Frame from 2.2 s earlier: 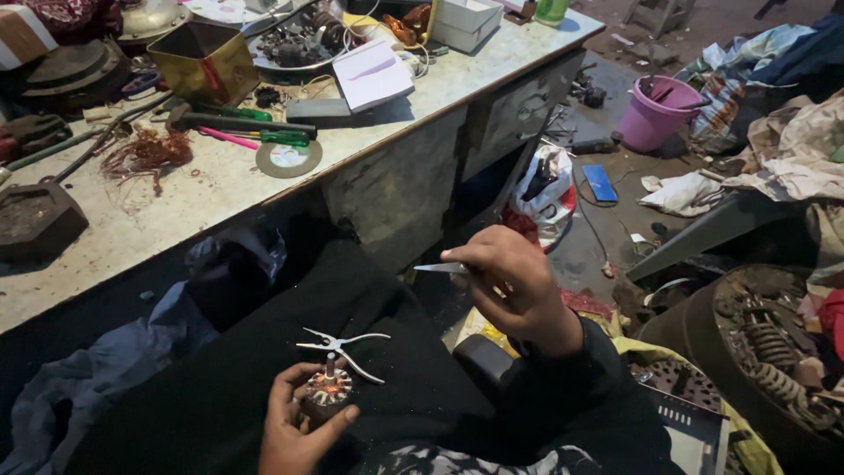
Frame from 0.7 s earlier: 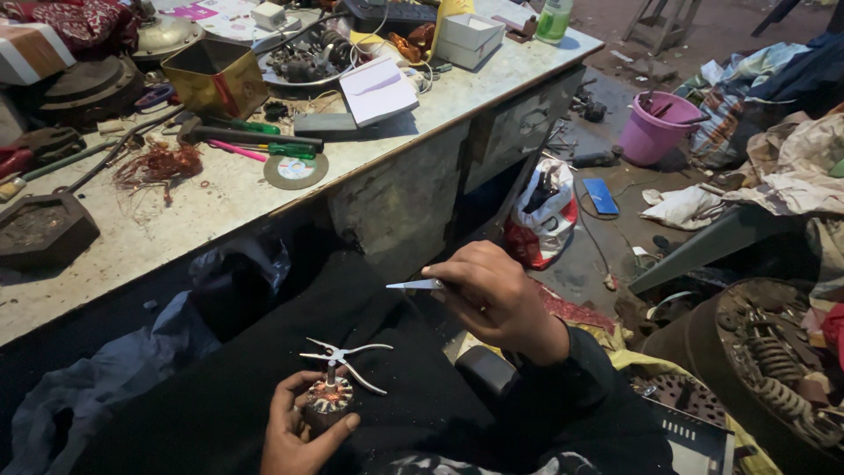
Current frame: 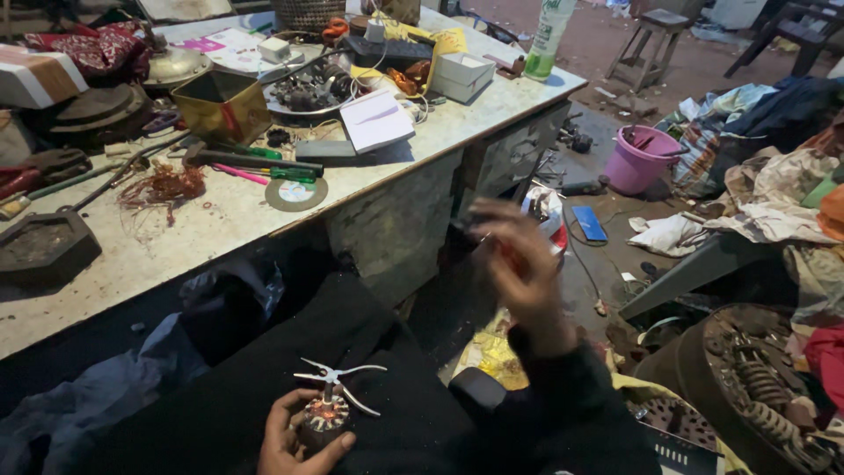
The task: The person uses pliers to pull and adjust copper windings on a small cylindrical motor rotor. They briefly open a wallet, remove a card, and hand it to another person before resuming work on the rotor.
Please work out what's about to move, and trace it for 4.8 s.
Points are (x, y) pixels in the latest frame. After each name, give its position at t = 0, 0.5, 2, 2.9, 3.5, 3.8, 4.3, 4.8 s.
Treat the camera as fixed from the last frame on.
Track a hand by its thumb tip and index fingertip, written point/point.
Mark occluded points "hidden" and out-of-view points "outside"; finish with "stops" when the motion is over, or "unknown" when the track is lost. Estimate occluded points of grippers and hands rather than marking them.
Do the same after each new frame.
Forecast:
small motor rotor with copper windings: (324, 417) (326, 425) (299, 429) (308, 398) (310, 400) (309, 406) (297, 421) (294, 422)
orange-handled scissors: (491, 243) (668, 185) (387, 348) (423, 306) (416, 316) (395, 342) (376, 363) (378, 361)
left hand: (349, 431)/(314, 390) (353, 438)/(316, 396) (325, 440)/(290, 402) (333, 419)/(302, 375) (334, 420)/(304, 375) (336, 423)/(296, 382) (326, 429)/(287, 392) (321, 429)/(283, 398)
right hand: (487, 254)/(484, 234) (722, 170)/(706, 148) (390, 366)/(379, 347) (430, 316)/(420, 302) (429, 330)/(415, 311) (406, 355)/(389, 329) (385, 378)/(372, 357) (389, 378)/(378, 356)

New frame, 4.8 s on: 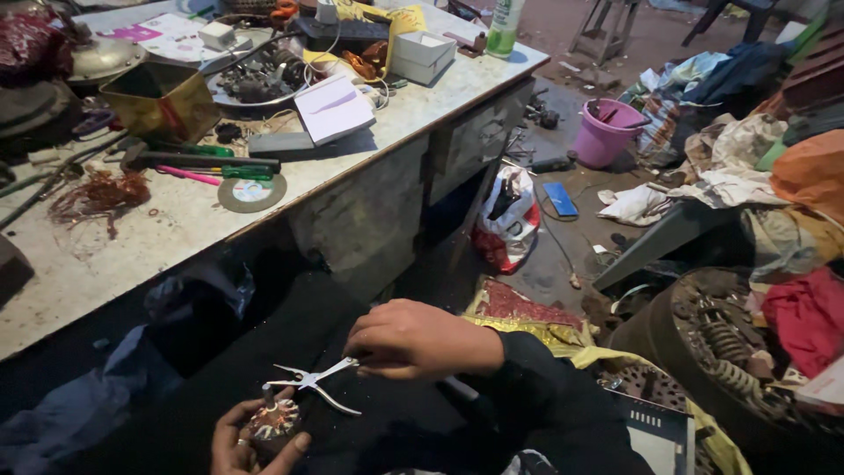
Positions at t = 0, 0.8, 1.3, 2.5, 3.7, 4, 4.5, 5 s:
small motor rotor with copper windings: (273, 427) (266, 420) (260, 411) (255, 407) (224, 418) (217, 433) (217, 420) (232, 412)
orange-handled scissors: (353, 362) (498, 215) (473, 222) (325, 350) (341, 327) (335, 344) (303, 377) (297, 388)
left hand: (302, 432)/(259, 404) (274, 419)/(262, 394) (233, 413)/(258, 396) (279, 414)/(254, 378) (248, 421)/(224, 385) (251, 427)/(217, 385) (259, 423)/(210, 390) (266, 423)/(208, 386)
right hand: (366, 378)/(353, 357) (460, 205)/(475, 173) (474, 232)/(464, 193) (337, 365)/(317, 345) (348, 353)/(329, 319) (332, 375)/(316, 336) (337, 389)/(293, 371) (332, 399)/(285, 377)

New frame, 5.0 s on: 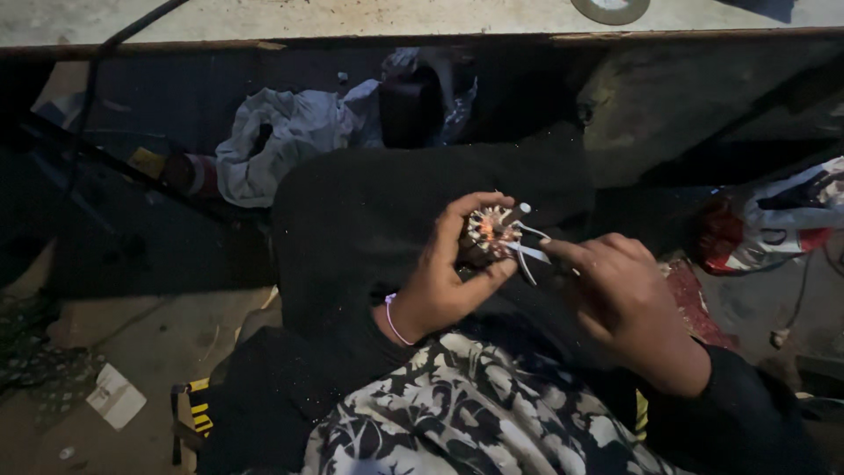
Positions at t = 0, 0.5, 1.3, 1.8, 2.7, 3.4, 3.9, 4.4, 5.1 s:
small motor rotor with copper windings: (488, 235) (496, 238) (490, 234) (486, 238) (461, 241) (449, 278) stops
orange-handled scissors: (546, 257) (531, 265) (542, 255) (546, 257) hidden hidden hidden hidden hidden
left hand: (510, 267)/(495, 198) (515, 281)/(494, 188) (520, 268)/(496, 198) (520, 273)/(490, 198) (470, 257)/(467, 200) (513, 174)/(447, 81) (548, 180)/(522, 63) outside outside
right hand: (566, 291)/(549, 241) (541, 274)/(531, 251) (556, 277)/(545, 244) (562, 278)/(548, 246) (507, 264)/(507, 206) (576, 123)/(526, 102) (501, 171)/(489, 121) (581, 184)/(594, 173) (578, 182)/(580, 200)

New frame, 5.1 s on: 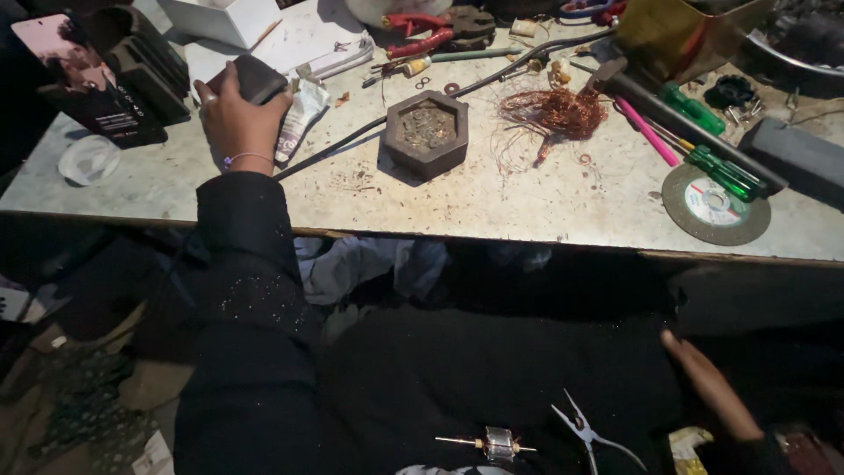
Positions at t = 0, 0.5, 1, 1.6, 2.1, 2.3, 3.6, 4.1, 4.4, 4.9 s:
brown leather wallet: (251, 83) (198, 34) (269, 318) outside outside outside outside outside outside outside
left hand: (291, 94)/(229, 63) (232, 46)/(159, 22) (270, 277)/(285, 198) outside/(490, 431) outside/(528, 442) outside outside outside outside outside
right hand: (665, 332)/(668, 344) (663, 331)/(676, 343) (652, 341)/(671, 351) outside/(555, 427) outside outside outside outside outside outside

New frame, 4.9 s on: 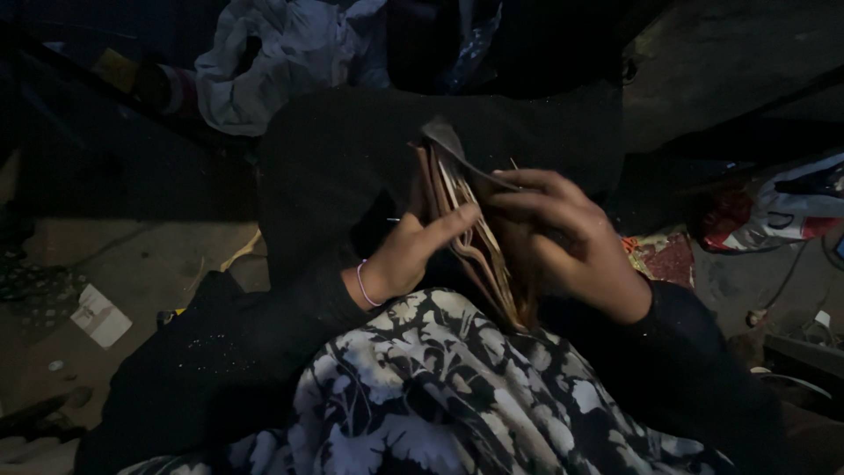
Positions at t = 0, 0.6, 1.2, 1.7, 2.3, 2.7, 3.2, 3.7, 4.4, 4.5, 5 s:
brown leather wallet: (475, 227) (478, 225) (478, 202) (501, 210) (463, 210) (469, 212) stops
left hand: (465, 213)/(479, 205) (472, 218)/(482, 195) (425, 183)/(455, 161) (473, 240)/(451, 151) (453, 199)/(463, 205) (464, 211)/(473, 204) (472, 234)/(474, 197) (479, 234)/(484, 232) (480, 235)/(481, 202) (480, 236)/(481, 203) (477, 233)/(487, 219)
right hand: (535, 236)/(499, 202) (514, 219)/(512, 206) (522, 225)/(524, 153) (550, 188)/(535, 154) (505, 229)/(497, 180) (538, 232)/(509, 210) (512, 226)/(512, 204) (502, 239)/(508, 209) (514, 230)/(523, 220) (515, 227)/(525, 216) (511, 240)/(508, 214)

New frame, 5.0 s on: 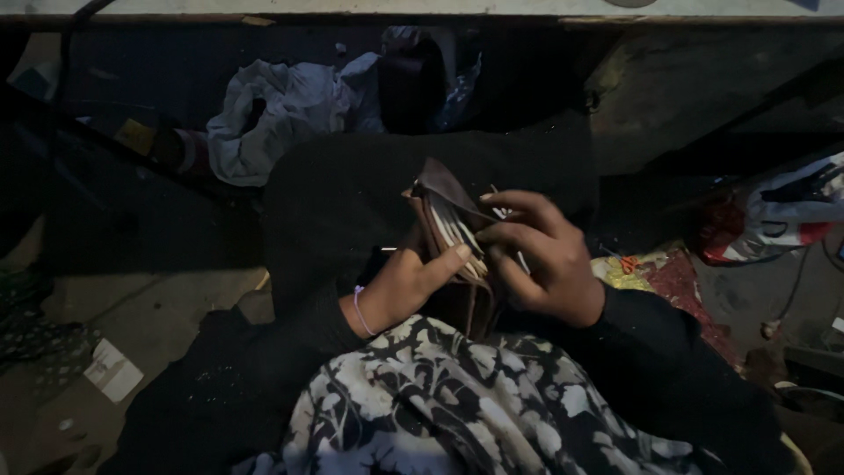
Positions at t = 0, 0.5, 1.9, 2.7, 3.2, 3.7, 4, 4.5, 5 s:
brown leather wallet: (455, 237) (402, 252) (405, 223) (411, 206) (412, 226) (413, 251) (411, 250) (447, 296) (434, 317)
purple banknote: hidden hidden hidden (424, 192) (439, 229) (576, 31) outside outside outside
left hand: (460, 254)/(469, 240) (389, 266)/(393, 263) (431, 210)/(433, 200) (414, 245)/(425, 224) (398, 224)/(430, 228) (399, 202)/(434, 215) (397, 205)/(437, 227) (462, 269)/(474, 284) (371, 331)/(412, 305)
right hand: (491, 258)/(485, 234) (459, 264)/(458, 242) (445, 231)/(441, 228) (441, 237)/(444, 208) (454, 254)/(459, 232) outside outside outside outside

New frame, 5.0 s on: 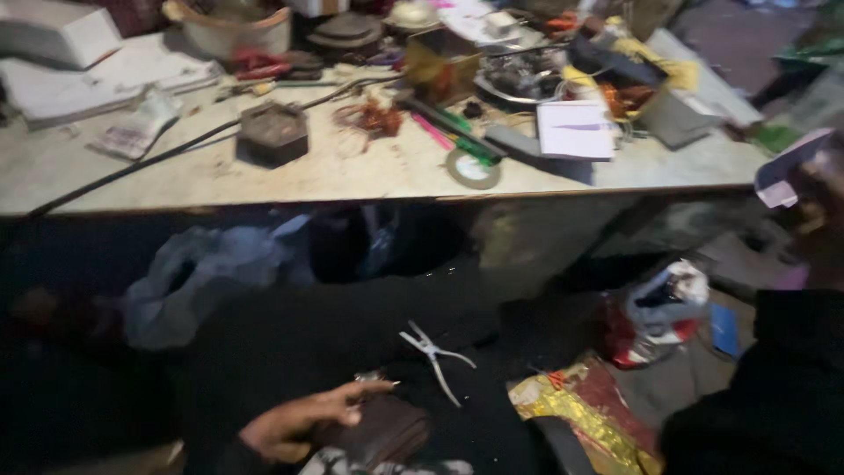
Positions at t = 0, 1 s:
purple banknote: (791, 169) outside
left hand: (318, 454)/(355, 422) (280, 220)/(277, 203)
right hand: (831, 176)/(822, 175) outside

